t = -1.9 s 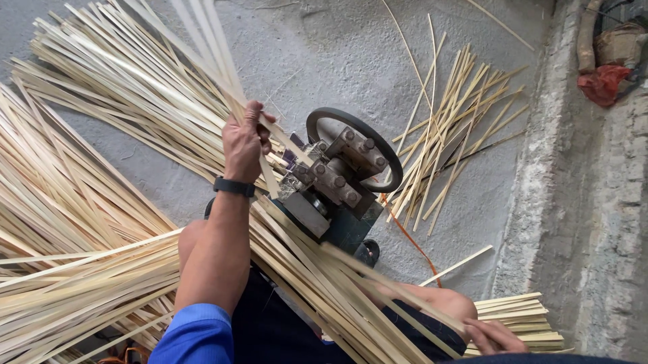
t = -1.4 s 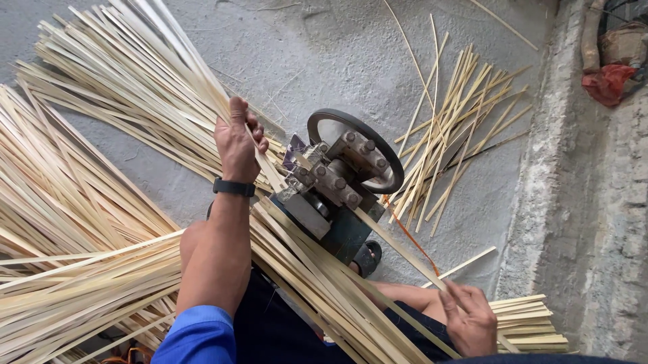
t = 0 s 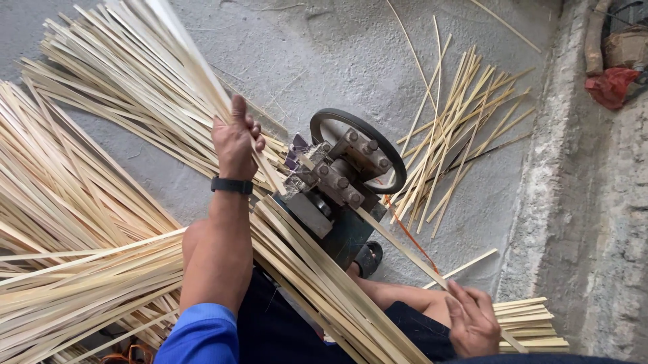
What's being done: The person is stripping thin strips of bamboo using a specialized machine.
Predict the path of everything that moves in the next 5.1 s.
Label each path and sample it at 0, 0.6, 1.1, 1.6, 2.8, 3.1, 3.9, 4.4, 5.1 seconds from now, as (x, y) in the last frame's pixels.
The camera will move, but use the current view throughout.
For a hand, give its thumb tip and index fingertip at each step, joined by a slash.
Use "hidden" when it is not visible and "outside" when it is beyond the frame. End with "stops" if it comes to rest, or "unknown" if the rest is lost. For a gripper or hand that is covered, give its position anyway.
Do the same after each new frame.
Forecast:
bunch of thin pale bamboo strips: (208, 86) (236, 84) (212, 82) (221, 84) (193, 84) (198, 83) (241, 92) (219, 82) (213, 81)
flat bamboo strip: (407, 253) (292, 145) (217, 93) hidden hidden hidden hidden hidden hidden
flat bamboo strip: hidden hidden (415, 279) (397, 243) (203, 91) hidden hidden hidden hidden
flat bamboo strip: hidden hidden hidden hidden hidden hidden (290, 141) (212, 84) hidden
flat bamboo strip: hidden hidden hidden hidden hidden hidden hidden (376, 287) (395, 244)
left hand: (235, 98)/(239, 107) (266, 108)/(272, 117) (233, 95)/(245, 102) (265, 109)/(257, 109) (226, 96)/(234, 99) (228, 100)/(235, 106) (274, 113)/(268, 110) (242, 100)/(249, 105) (259, 111)/(244, 102)
right hand: (448, 298)/(454, 281) (390, 323)/(391, 318) (467, 325)/(470, 323) (433, 292)/(445, 274) unknown

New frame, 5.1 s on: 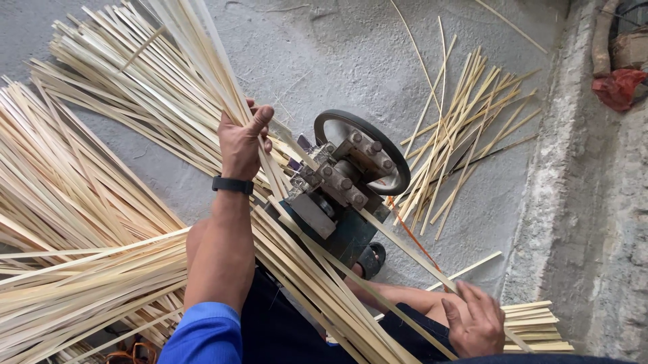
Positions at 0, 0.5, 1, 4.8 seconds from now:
bunch of thin pale bamboo strips: (221, 81) (240, 88) (219, 79) hidden
flat bamboo strip: (400, 244) (298, 144) (215, 87) hidden
flat bamboo strip: (364, 286) (363, 281) (422, 268) hidden
left hand: (266, 110)/(251, 101) (273, 109)/(275, 112) (245, 97)/(250, 103) (276, 119)/(276, 113)
right hand: (443, 301)/(459, 281) (413, 324)/(413, 321) (485, 351)/(487, 341) (454, 307)/(457, 297)

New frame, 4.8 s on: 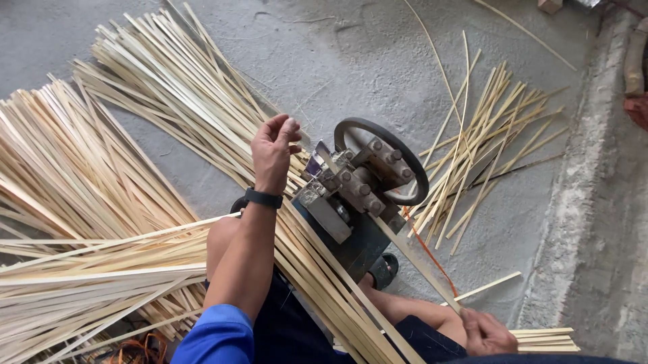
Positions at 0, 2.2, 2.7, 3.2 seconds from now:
small bunch of thin pale bamboo strips: hidden (258, 95) (267, 93) (237, 99)
left hand: (290, 119)/(291, 113) (291, 114)/(297, 122) (283, 110)/(298, 115) (250, 106)/(268, 110)

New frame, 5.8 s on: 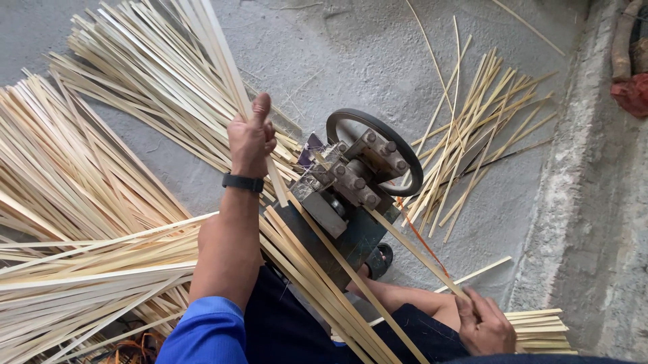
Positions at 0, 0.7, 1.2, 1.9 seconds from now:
small bunch of thin pale bamboo strips: (237, 91) (256, 93) (227, 95) (259, 93)
flat bamboo strip: (415, 252) (292, 133) hidden hidden
flat bamboo strip: (359, 283) (378, 286) (427, 268) (318, 149)
left hand: (256, 96)/(263, 107) (273, 104)/(286, 112) (238, 92)/(257, 102) (280, 102)/(283, 111)
right hand: (463, 300)/(468, 291) (425, 356)/(426, 352) (479, 350)/(486, 337) (384, 341)/(386, 338)

